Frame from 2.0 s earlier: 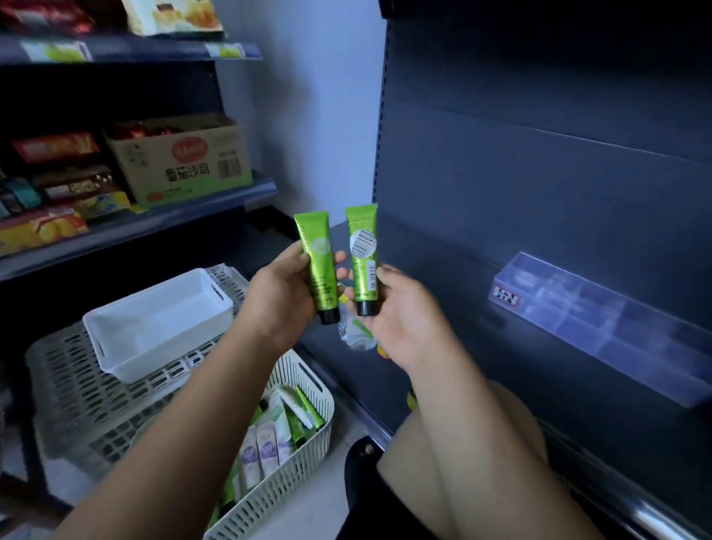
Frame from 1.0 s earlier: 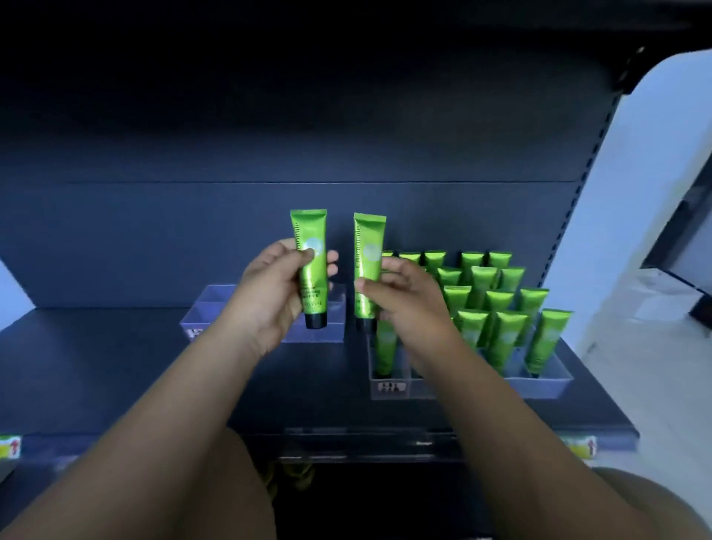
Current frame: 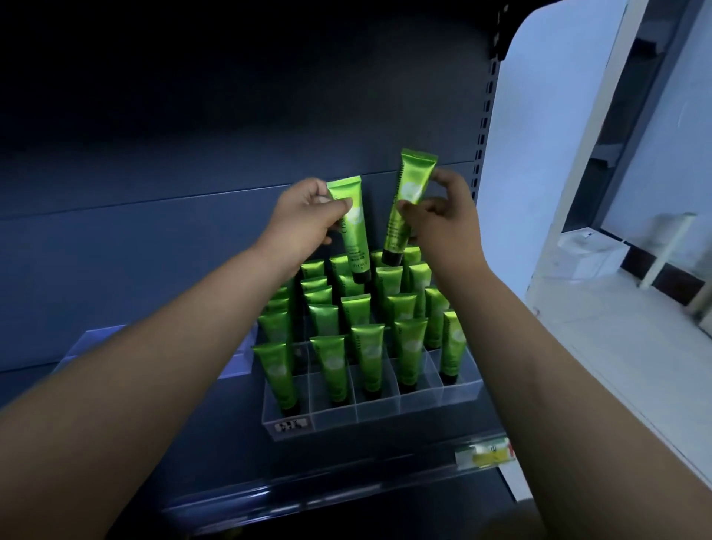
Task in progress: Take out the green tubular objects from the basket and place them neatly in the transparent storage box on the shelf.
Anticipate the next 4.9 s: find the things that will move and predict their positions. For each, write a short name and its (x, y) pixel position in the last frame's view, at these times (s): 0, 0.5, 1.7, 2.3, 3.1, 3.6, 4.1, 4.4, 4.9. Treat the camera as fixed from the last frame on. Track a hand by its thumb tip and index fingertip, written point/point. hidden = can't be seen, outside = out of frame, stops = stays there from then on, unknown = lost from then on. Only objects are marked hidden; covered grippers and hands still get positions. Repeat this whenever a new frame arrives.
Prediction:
green tube with black cap: (352, 228) (358, 245) (356, 279) (355, 284) stops
green tube with black cap: (407, 206) (414, 212) (383, 252) (389, 270) (386, 276) (387, 287) stops
left hand: (348, 201)/(330, 204) (359, 220)/(358, 214) (356, 271)/(356, 263) (351, 282)/(351, 276) (351, 290)/(352, 285) (349, 292)/(351, 287) (353, 284)/(356, 283) (347, 288)/(353, 284) (352, 285)/(361, 285)
right hand: (402, 200)/(422, 176) (415, 214)/(435, 201) (385, 227)/(394, 222) (393, 252)/(392, 245) (392, 266)/(391, 258) (400, 284)/(392, 281) stops

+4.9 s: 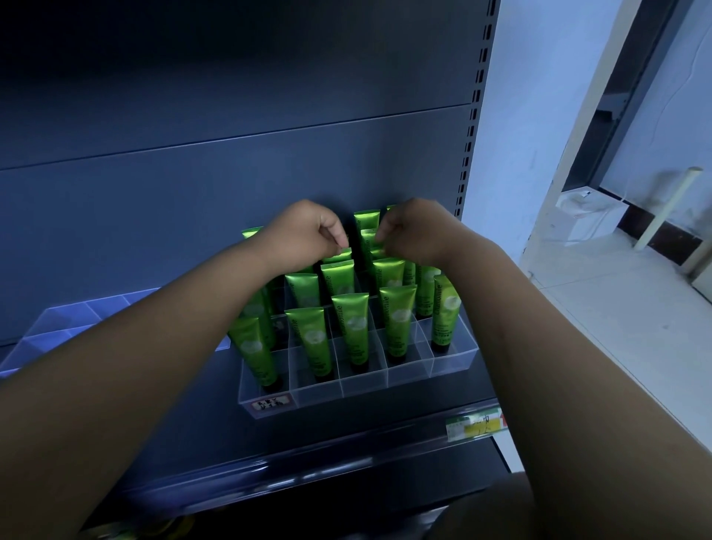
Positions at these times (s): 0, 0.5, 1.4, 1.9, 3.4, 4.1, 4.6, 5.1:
left hand: (334, 251)/(344, 250) (343, 240)/(345, 238) outside unknown
right hand: (389, 244)/(378, 243) (392, 243)/(378, 227) outside outside outside outside outside outside

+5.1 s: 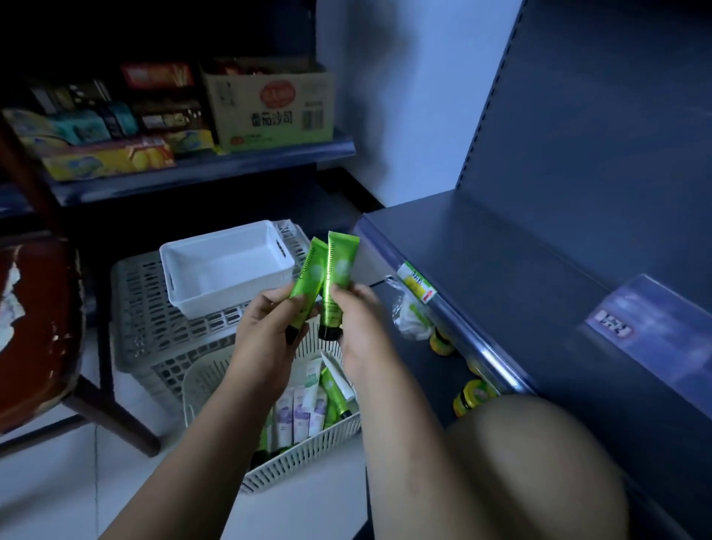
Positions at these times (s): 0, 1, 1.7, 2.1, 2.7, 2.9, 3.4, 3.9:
green tube with black cap: (307, 286) outside hidden hidden hidden hidden hidden hidden
green tube with black cap: (337, 285) outside hidden hidden hidden hidden hidden hidden
left hand: (302, 301)/(302, 291) outside unknown
right hand: (327, 287)/(323, 289) outside unknown

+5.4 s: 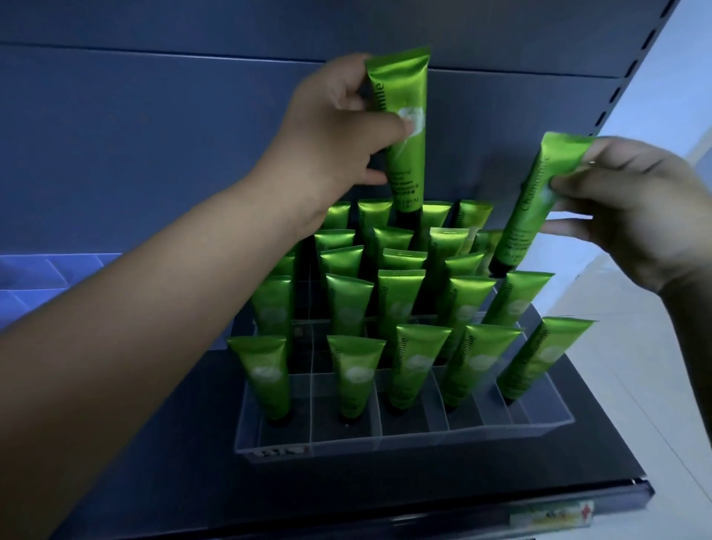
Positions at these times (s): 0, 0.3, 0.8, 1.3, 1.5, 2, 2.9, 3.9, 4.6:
green tube with black cap: (404, 136) (428, 132) (472, 152) (497, 173) (503, 179) (517, 176) (520, 185) (673, 214) (658, 398)
green tube with black cap: (536, 203) (519, 235) (506, 249) (495, 262) (496, 261) (500, 259) (506, 258) hidden hidden
left hand: (411, 128)/(406, 93) (439, 124)/(437, 84) (484, 145)/(486, 103) (507, 155)/(515, 121) (513, 159)/(524, 125) (530, 155)/(538, 121) (533, 162)/(543, 129) (703, 184)/outside (633, 327)/(695, 341)
right hand: (553, 184)/(554, 172) (534, 221)/(530, 221) (524, 243)/(524, 233) (521, 256)/(517, 244) (529, 254)/(520, 243) (529, 249)/(522, 245) (533, 254)/(528, 246) outside (692, 325)/(681, 313)

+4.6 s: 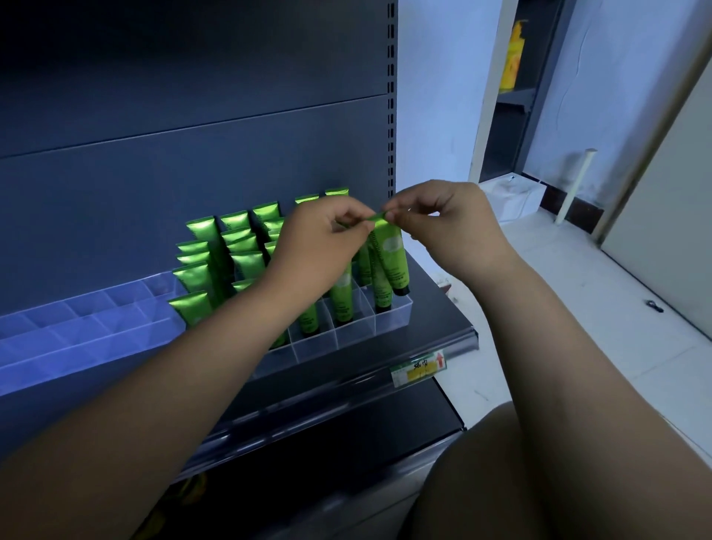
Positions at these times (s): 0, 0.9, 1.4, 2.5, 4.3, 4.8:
left hand: (368, 223)/(380, 219) (372, 257)/(377, 255) (373, 257)/(373, 252) outside outside outside
right hand: (395, 215)/(388, 211) (399, 247)/(394, 247) (398, 254)/(395, 244) outside outside outside

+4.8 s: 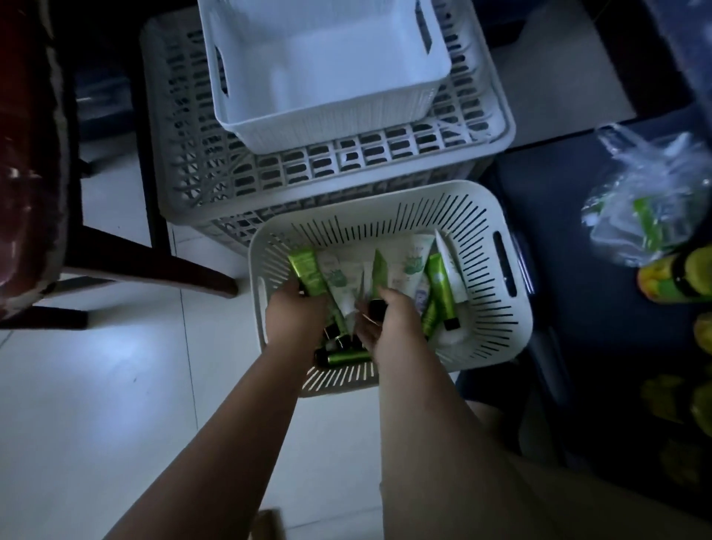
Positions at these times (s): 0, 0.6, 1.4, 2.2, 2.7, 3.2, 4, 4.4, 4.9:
green tube with black cap: (315, 287) (423, 237) hidden hidden hidden hidden hidden hidden hidden
green tube with black cap: (378, 285) (539, 212) hidden hidden hidden hidden hidden hidden hidden
left hand: (324, 295)/(321, 288) (440, 253)/(419, 238) unknown
right hand: (373, 290)/(367, 299) (503, 268)/(498, 256) unknown

